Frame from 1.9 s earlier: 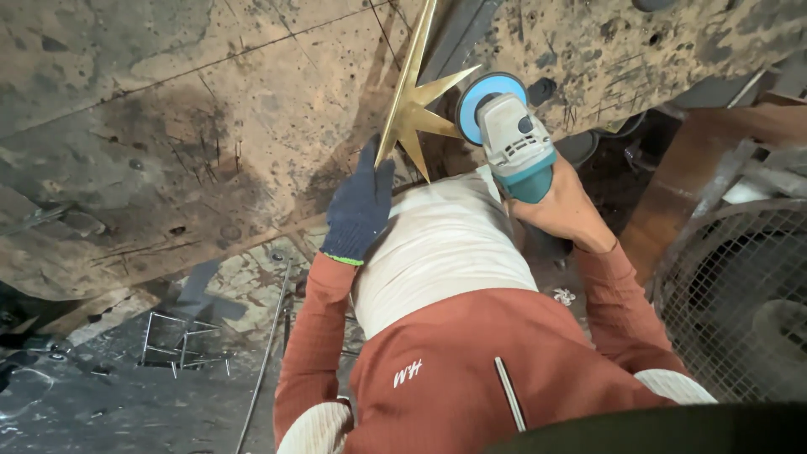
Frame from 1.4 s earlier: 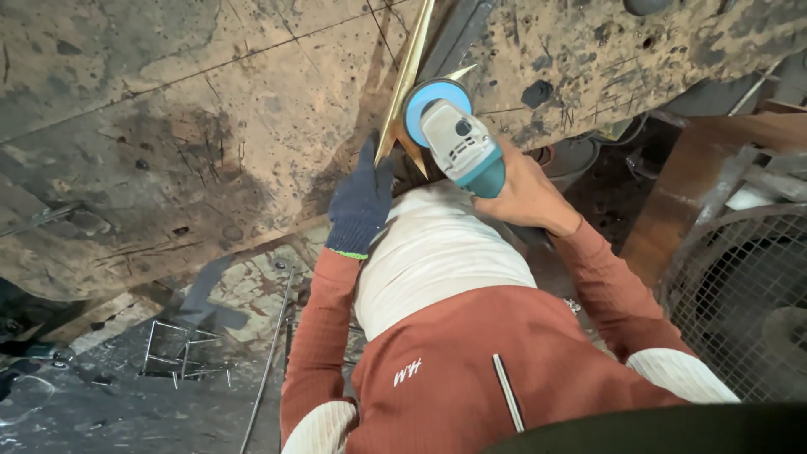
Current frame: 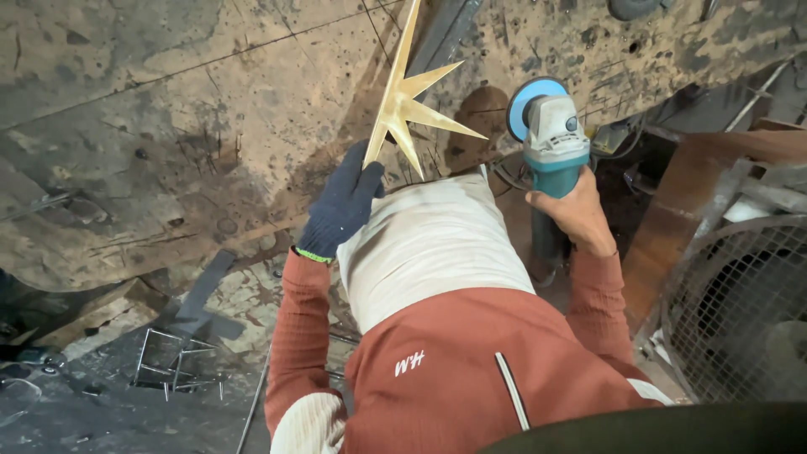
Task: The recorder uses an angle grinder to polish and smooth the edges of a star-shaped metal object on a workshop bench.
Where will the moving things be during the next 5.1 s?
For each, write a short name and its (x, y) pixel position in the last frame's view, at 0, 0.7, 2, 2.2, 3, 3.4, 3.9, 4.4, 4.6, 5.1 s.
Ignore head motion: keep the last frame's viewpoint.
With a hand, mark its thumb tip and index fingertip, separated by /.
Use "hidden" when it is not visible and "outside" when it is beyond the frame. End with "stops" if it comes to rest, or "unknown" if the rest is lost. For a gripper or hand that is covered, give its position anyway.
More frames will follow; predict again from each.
brass half-star piece: (397, 101) (376, 71) (418, 50) (423, 53) (400, 65) (396, 53) (408, 44) (312, 19) (303, 10) (308, 11)
teal angle grinder with blue disc: (556, 156) (560, 158) (545, 171) (553, 173) (598, 140) (541, 118) (506, 100) (575, 82) (564, 85) (523, 77)
left hand: (378, 165)/(377, 140) (368, 150)/(372, 119) (406, 131)/(401, 102) (410, 131)/(409, 108) (400, 134)/(399, 125) (392, 121)/(376, 108) (403, 114)/(383, 98) (350, 92)/(358, 85) (333, 68)/(333, 65) (341, 70)/(340, 69)
right hand: (530, 195)/(552, 159) (534, 196)/(553, 167) (522, 210)/(537, 169) (527, 212)/(548, 170) (564, 158)/(596, 128) (531, 156)/(546, 115) (499, 141)/(506, 98) (549, 118)/(569, 80) (541, 121)/(565, 73) (508, 114)/(531, 59)

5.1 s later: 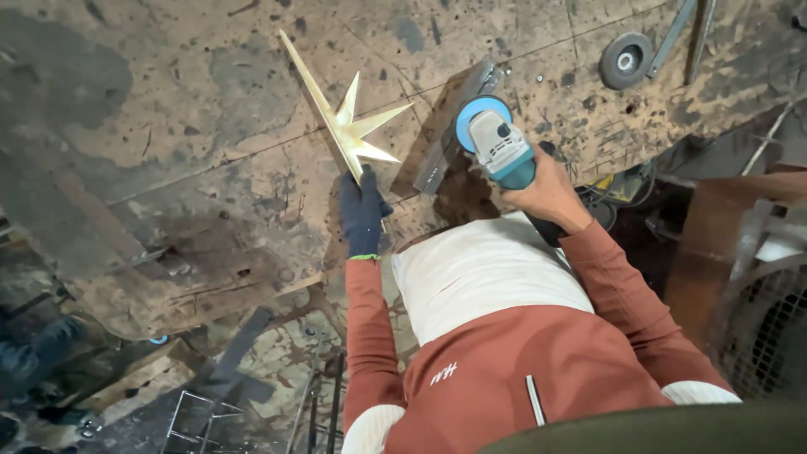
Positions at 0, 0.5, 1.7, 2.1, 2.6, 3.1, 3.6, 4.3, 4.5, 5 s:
brass half-star piece: (343, 132) (342, 134) (329, 243) (345, 278) (370, 250) (391, 237) (413, 246) (422, 258) (422, 265) (409, 254)
teal angle grinder with blue disc: (509, 161) (509, 160) (528, 108) (522, 108) (545, 101) (561, 89) (545, 112) stops
left hand: (368, 170)/(367, 170) (365, 169)/(365, 171) (359, 294)/(382, 274) (382, 322)/(413, 323) (398, 304)/(434, 310) (398, 293)/(439, 309) (389, 319)/(425, 344) (391, 332)/(416, 350) (392, 335)/(419, 351) (389, 322)/(419, 346)
right hand: (503, 190)/(516, 148) (503, 189)/(518, 141) (520, 136)/(532, 101) (515, 134)/(534, 103) (535, 127)/(561, 88) (552, 133)/(595, 91) (426, 234)/(419, 211) (448, 202)/(450, 186) (475, 178)/(468, 158) (468, 180)/(476, 144)

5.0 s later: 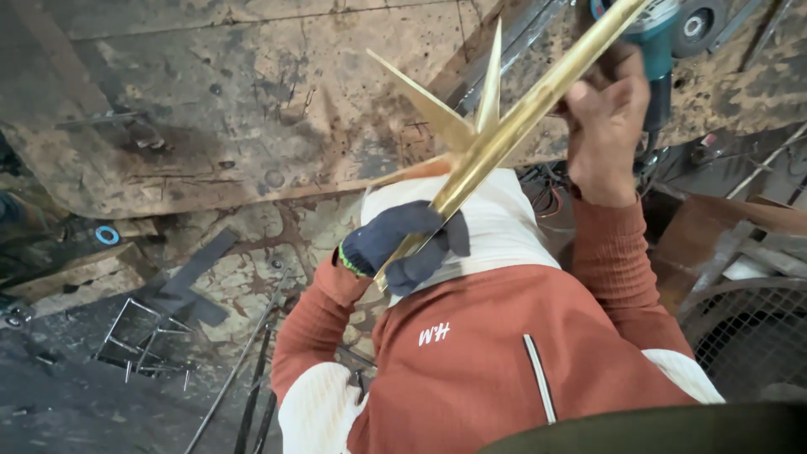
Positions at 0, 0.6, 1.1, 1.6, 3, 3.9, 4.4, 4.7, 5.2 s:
brass half-star piece: (479, 151) (499, 122) (516, 126) (516, 133) (520, 158) (527, 118) (544, 114) (540, 95) (519, 74)
left hand: (435, 218)/(458, 253) (458, 187)/(480, 223) (457, 194)/(478, 212) (454, 219)/(473, 204) (464, 223)/(474, 238) (464, 179)/(448, 161) (484, 173)/(466, 157) (480, 164)/(467, 137) (482, 143)/(466, 123)
right hand: (580, 83)/(600, 45) (498, 152)/(510, 122) (473, 206)/(466, 145) (464, 221)/(462, 159) (579, 124)/(570, 120) (599, 123)/(595, 103) (615, 123)/(609, 103) (625, 133)/(605, 109) (586, 134)/(594, 123)

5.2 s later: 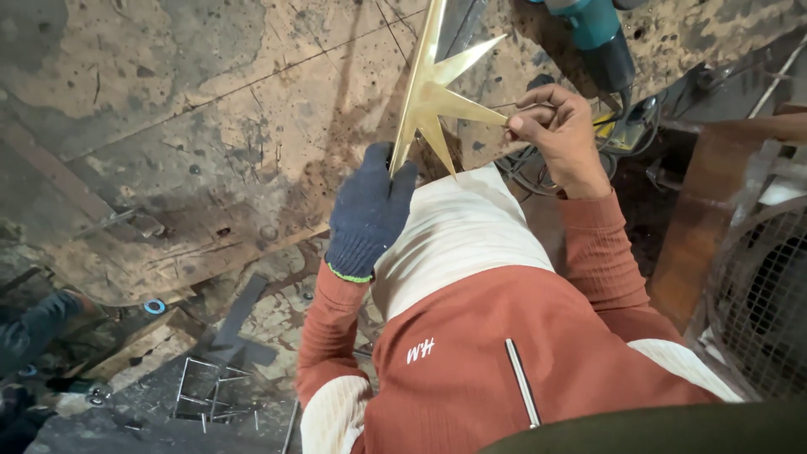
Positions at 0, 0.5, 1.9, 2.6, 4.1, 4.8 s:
brass half-star piece: (426, 91) (423, 85) (403, 63) (403, 62) (392, 21) (392, 39)
left hand: (410, 168)/(392, 153) (406, 159)/(392, 146) (392, 138)/(396, 134) (389, 134)/(394, 138) (357, 71)/(308, 30) (366, 111)/(340, 108)
right hand: (514, 119)/(520, 105) (503, 119)/(510, 102) (485, 81)/(498, 66) (488, 78)/(500, 62) (455, 41)/(449, 61) (502, 40)/outside

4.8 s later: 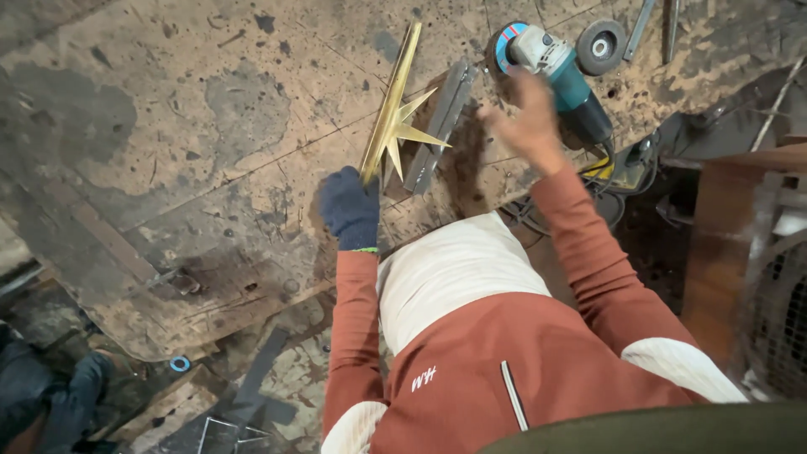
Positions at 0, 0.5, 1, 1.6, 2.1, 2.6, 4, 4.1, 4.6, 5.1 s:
brass half-star piece: (392, 121) (370, 141) (370, 141) (370, 141) (370, 141) (380, 155) (393, 137) (395, 136) (407, 135) (411, 130)
teal angle grinder with blue disc: (564, 78) (548, 80) (530, 103) (533, 115) (581, 130) (568, 191) (536, 230) (532, 230) (496, 227) (481, 216)
left hand: (375, 178)/(354, 178) (397, 209)/(393, 203) (542, 186)/(527, 148) (545, 204)/(527, 165) (404, 199)/(400, 195) (368, 218)/(369, 209) (385, 206)/(392, 211) (384, 203)/(389, 206) (395, 204)/(387, 201) (398, 204)/(388, 193)
right hand: (479, 112)/(513, 68) (525, 99)/(565, 45) (523, 123)/(527, 84) (534, 128)/(522, 110) (556, 161)/(558, 127) (545, 215)/(553, 184) (521, 259)/(526, 229) (519, 260)/(523, 231) (490, 255)/(486, 221) (475, 238)/(472, 202)

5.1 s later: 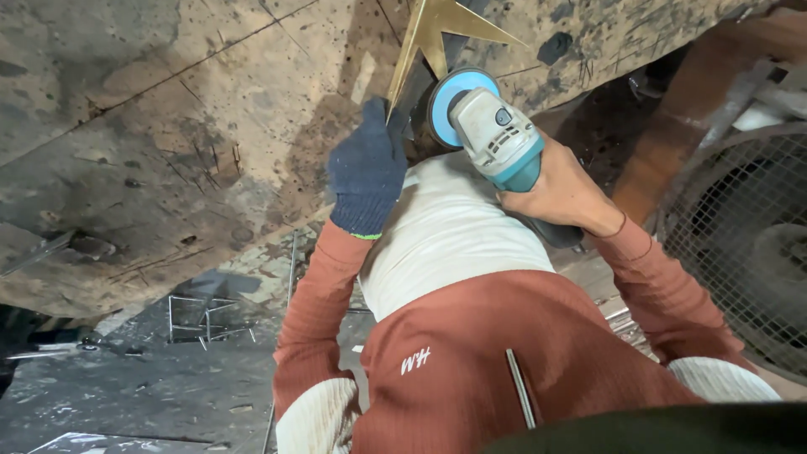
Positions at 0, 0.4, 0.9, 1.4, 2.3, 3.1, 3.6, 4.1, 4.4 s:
brass half-star piece: (432, 13) (427, 13) (427, 12) (427, 11) (426, 14) (422, 21) stops
teal angle grinder with blue disc: (511, 155) (511, 151) (510, 151) (509, 150) (510, 152) (508, 155) (506, 152) (497, 129) (510, 149)
right hand: (501, 193)/(502, 132) (501, 193)/(498, 135) (501, 194)/(499, 132) (500, 194)/(498, 132) (499, 196)/(497, 128) (501, 195)/(498, 134) (499, 194)/(493, 135) (491, 177)/(489, 123) (497, 190)/(495, 132)

